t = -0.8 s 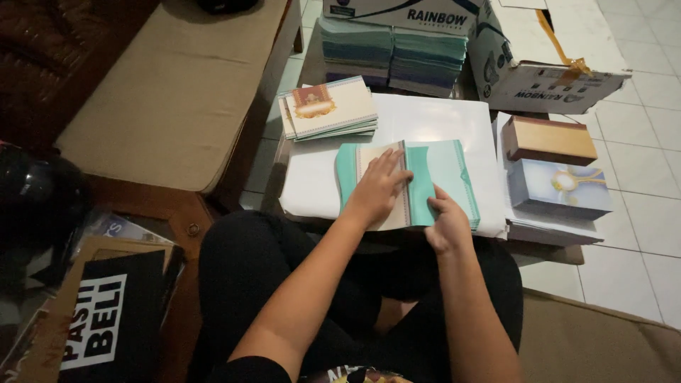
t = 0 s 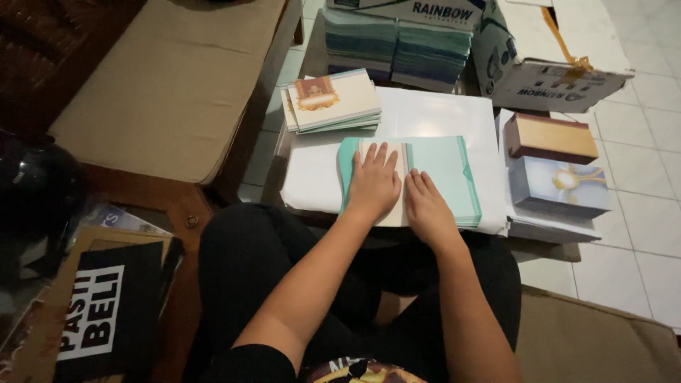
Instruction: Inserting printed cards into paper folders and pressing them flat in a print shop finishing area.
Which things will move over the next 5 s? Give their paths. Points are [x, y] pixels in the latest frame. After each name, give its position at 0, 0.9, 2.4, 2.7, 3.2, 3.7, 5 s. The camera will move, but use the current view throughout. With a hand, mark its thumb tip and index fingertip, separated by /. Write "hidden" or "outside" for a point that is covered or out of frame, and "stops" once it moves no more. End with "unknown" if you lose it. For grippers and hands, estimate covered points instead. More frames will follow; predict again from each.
cream printed card folder with teal flap: [383, 183] [385, 183] [331, 87] [331, 97] [310, 82] [312, 84] hidden
stack of folded cream printed card folders: [332, 103] [332, 103] [332, 103] [332, 103] [290, 88] [295, 90] [421, 162]
left hand: [395, 174]/[396, 154] [398, 176]/[395, 153] [307, 98]/[291, 84] [285, 102]/[260, 98] [270, 86]/[282, 102] [288, 97]/[261, 89] [386, 178]/[393, 142]
right hand: [407, 199]/[407, 177] [400, 174]/[403, 151] [431, 180]/[414, 172] [422, 173]/[412, 169] [372, 75]/[366, 90] [338, 96]/[349, 97] [442, 187]/[466, 143]

